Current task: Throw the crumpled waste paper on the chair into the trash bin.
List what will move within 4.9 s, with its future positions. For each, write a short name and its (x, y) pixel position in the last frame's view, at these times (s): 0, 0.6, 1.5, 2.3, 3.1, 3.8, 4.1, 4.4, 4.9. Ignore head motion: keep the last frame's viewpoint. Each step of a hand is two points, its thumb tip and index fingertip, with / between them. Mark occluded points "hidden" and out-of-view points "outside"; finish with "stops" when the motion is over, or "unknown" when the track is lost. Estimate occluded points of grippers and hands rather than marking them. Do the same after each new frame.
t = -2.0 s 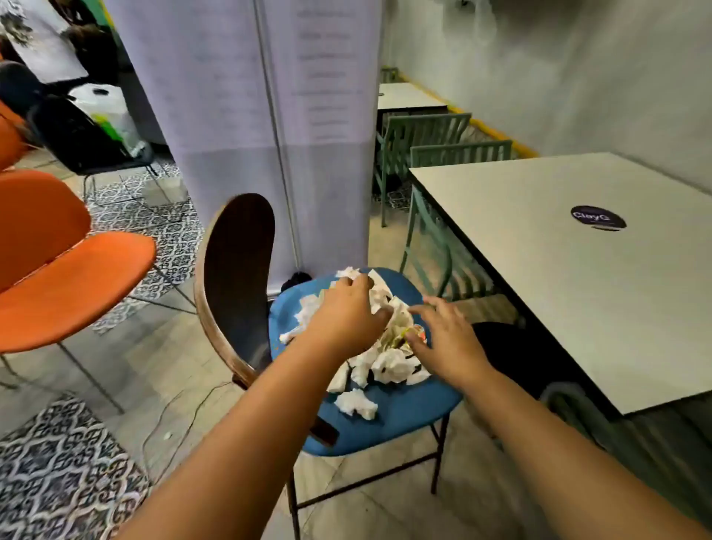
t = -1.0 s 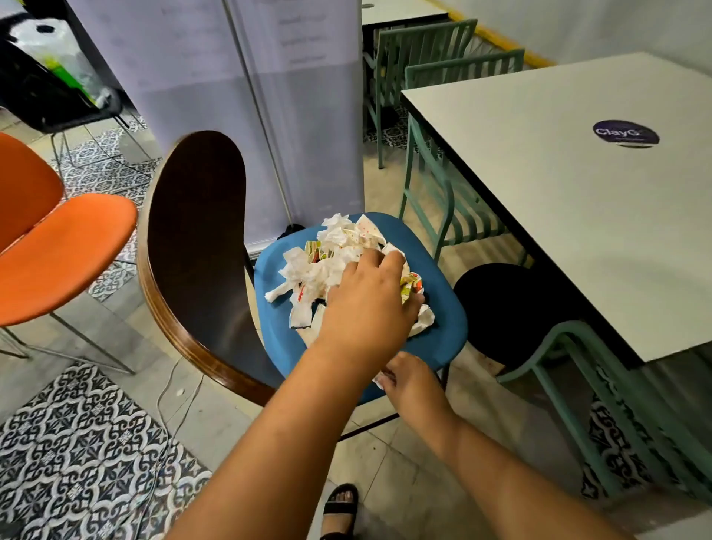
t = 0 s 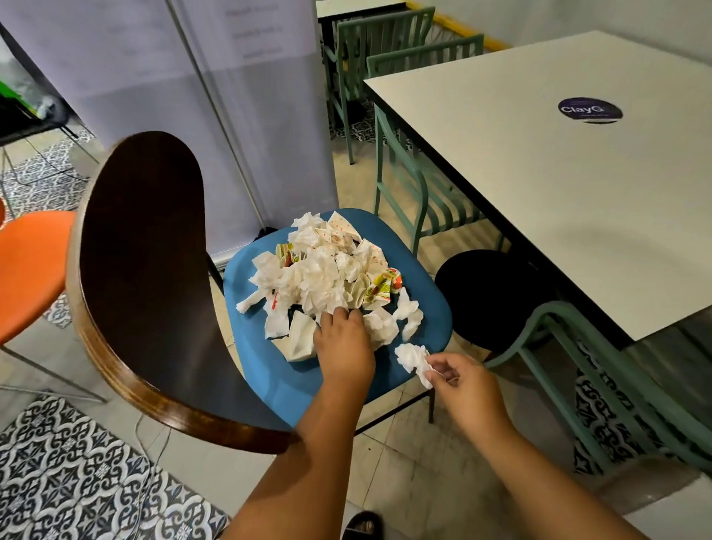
crumpled white tissue: (414, 360) (421, 344) outside hidden hidden hidden hidden hidden hidden
crumpled white tissue: (380, 326) (375, 324) (632, 501) (656, 528) hidden hidden hidden hidden hidden
twisted white tissue: (408, 314) (408, 314) (408, 314) (408, 314) (408, 314) (408, 314) (407, 317) (418, 327) (438, 320)
white swing lid of trash bin: (673, 514) (673, 514) (673, 514) (704, 535) outside stops
left hand: (360, 334)/(356, 315) (366, 334)/(352, 323) (617, 502)/(619, 479) (649, 533)/(643, 509) (679, 539)/(658, 508) (407, 336)/(399, 326) (384, 346)/(373, 327) (392, 343)/(388, 312) (384, 348)/(389, 324)
right hand: (429, 372)/(427, 357) (428, 353)/(430, 341) outside outside outside (423, 341)/(428, 309) (400, 326)/(407, 296) (417, 326)/(417, 311) (439, 320)/(440, 308)

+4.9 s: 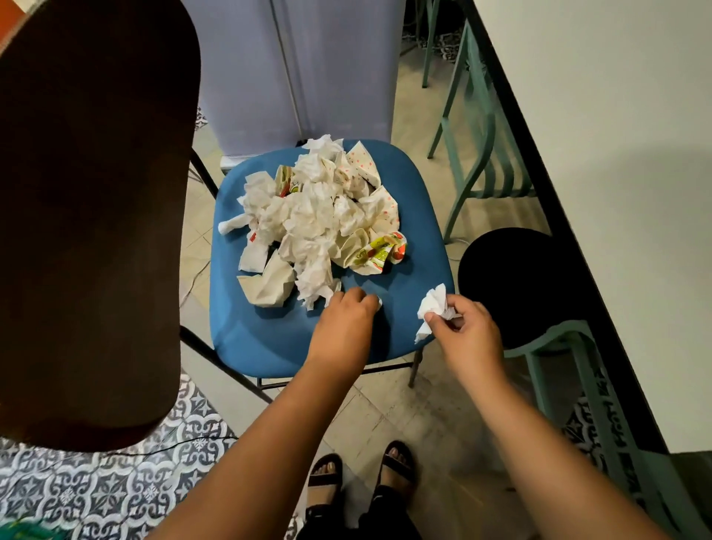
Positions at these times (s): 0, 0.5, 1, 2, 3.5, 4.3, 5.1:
twisted white tissue: (434, 308) (434, 335) (497, 431) hidden hidden hidden hidden
flat white tissue piece: (376, 303) (385, 304) (461, 379) outside hidden hidden hidden
crumpled white tissue: (316, 283) (316, 283) (316, 283) (316, 283) (316, 283) (310, 301) (347, 319)
crushed cream paper cup: (268, 283) (268, 283) (268, 283) (268, 283) (268, 283) (274, 269) (281, 282)
left hand: (356, 323)/(373, 298) (366, 319)/(379, 307) (452, 387)/(465, 384) outside (463, 443)/(451, 428) (292, 292)/(278, 280) (282, 298)/(254, 286)
right hand: (430, 313)/(438, 298) (423, 339)/(431, 325) (487, 437)/(505, 430) outside (481, 484)/(492, 457) (305, 339)/(302, 294) (344, 324)/(345, 306)

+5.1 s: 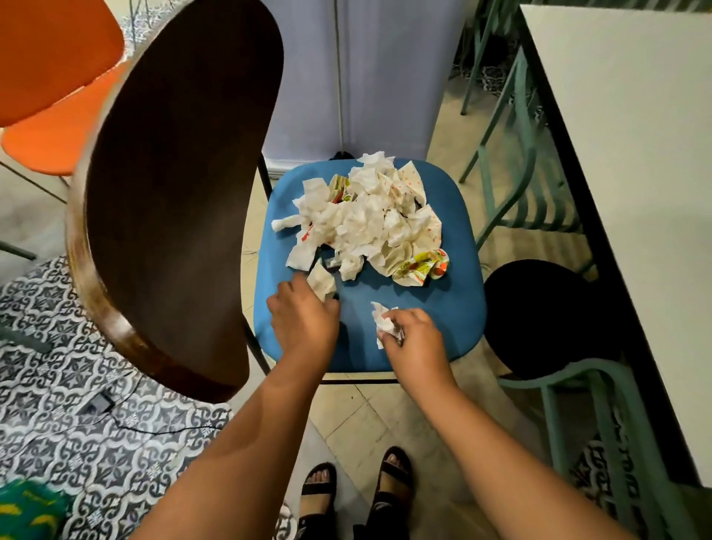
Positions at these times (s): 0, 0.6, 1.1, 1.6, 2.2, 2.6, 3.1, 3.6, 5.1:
crumpled white tissue: (386, 324) (444, 411) outside outside hidden hidden hidden hidden hidden
crushed cream paper cup: (322, 282) (411, 361) outside outside outside outside hidden hidden hidden
crushed green and red printed paper: (424, 266) (424, 266) (424, 266) (424, 266) (424, 266) (424, 266) (424, 266) (424, 266) (416, 280)
left hand: (327, 296)/(302, 282) (410, 376)/(400, 344) outside outside outside outside outside (557, 450)/(533, 412) (391, 182)/(382, 174)
right hand: (383, 328)/(384, 312) (431, 407)/(456, 401) outside outside outside outside outside (550, 496)/(562, 466) (440, 275)/(429, 268)

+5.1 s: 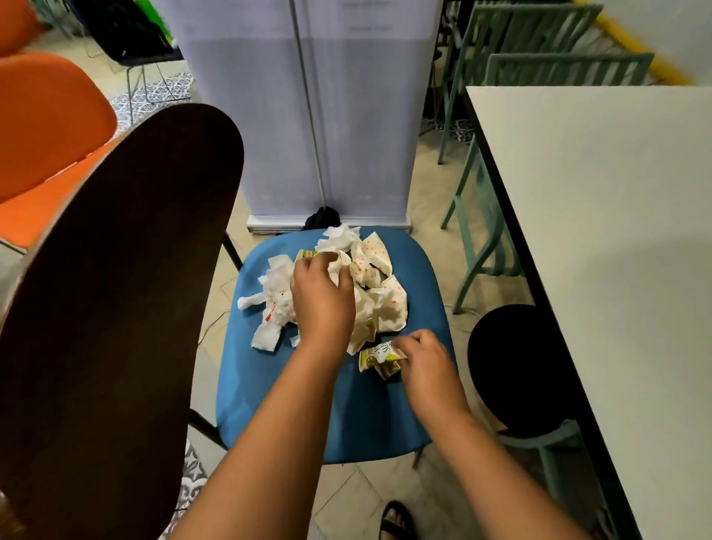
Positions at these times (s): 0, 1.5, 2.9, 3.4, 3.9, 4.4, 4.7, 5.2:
crushed green and red printed paper: (382, 359) (397, 340) (404, 334) (444, 413) outside outside outside hidden
crushed dotted paper cup: (339, 265) (331, 263) (333, 264) (369, 334) outside outside outside outside
left hand: (344, 267)/(337, 258) (342, 273)/(341, 277) (316, 280)/(311, 276) (348, 344)/(342, 339) outside outside outside outside
right hand: (404, 354)/(393, 345) (413, 344)/(409, 330) (414, 337)/(417, 327) (454, 420)/(466, 413) outside outside outside outside

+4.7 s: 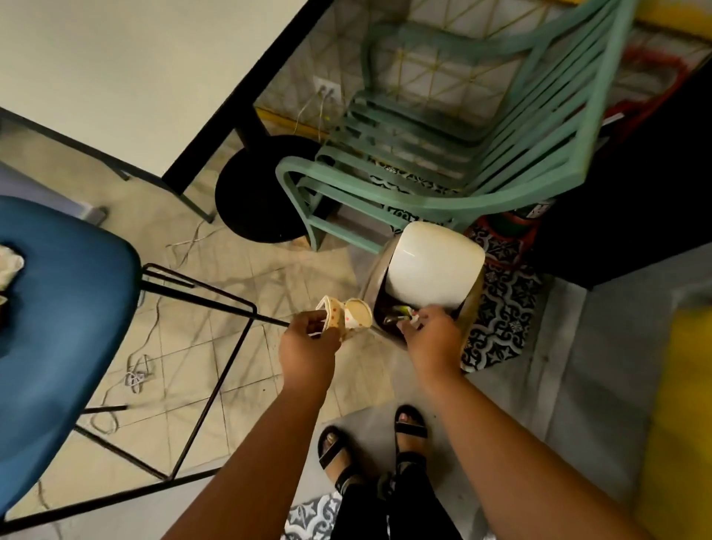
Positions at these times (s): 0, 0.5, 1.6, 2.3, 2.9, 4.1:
crushed dotted paper cup: (344, 315) (401, 313) hidden hidden hidden hidden
white swing lid of trash bin: (434, 265) (437, 269) (412, 286) stops
left hand: (335, 321)/(325, 310) (397, 317)/(391, 309) (111, 279)/(124, 286) outside outside outside
right hand: (402, 321)/(417, 316) (434, 347)/(435, 338) (180, 303)/(190, 284) outside outside outside

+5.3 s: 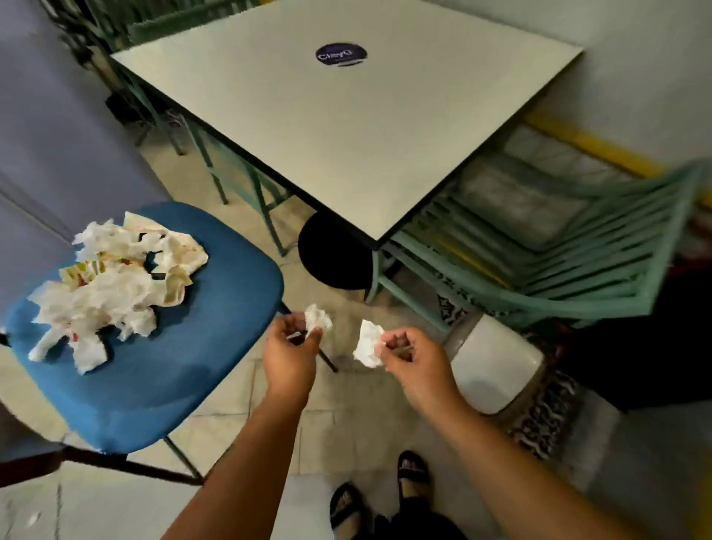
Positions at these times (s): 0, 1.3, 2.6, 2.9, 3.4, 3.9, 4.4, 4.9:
small white tissue wad: (317, 320) (487, 382) hidden hidden hidden hidden hidden hidden
crushed cream paper cup: (171, 289) (171, 289) (171, 289) (171, 289) (179, 293) (194, 283) (168, 241) (210, 210)
small white tissue wad: hidden hidden (117, 287) (117, 287) (118, 277) (114, 276) (100, 236) (154, 194)
white swing lid of trash bin: (494, 363) (509, 345) hidden hidden hidden hidden hidden hidden
left hand: (319, 327)/(309, 320) (488, 384)/(480, 368) (169, 305)/(157, 309) (133, 291)/(120, 295) (114, 296)/(103, 259) (122, 288)/(121, 274) (99, 234)/(83, 229) (160, 200)/(144, 191)
right hand: (376, 347)/(381, 343) (501, 411)/(495, 402) (193, 299)/(189, 289) (177, 268)/(167, 266) (183, 268)/(176, 275) (194, 256)/(189, 265) (170, 225)/(171, 225) (221, 204)/(226, 201)

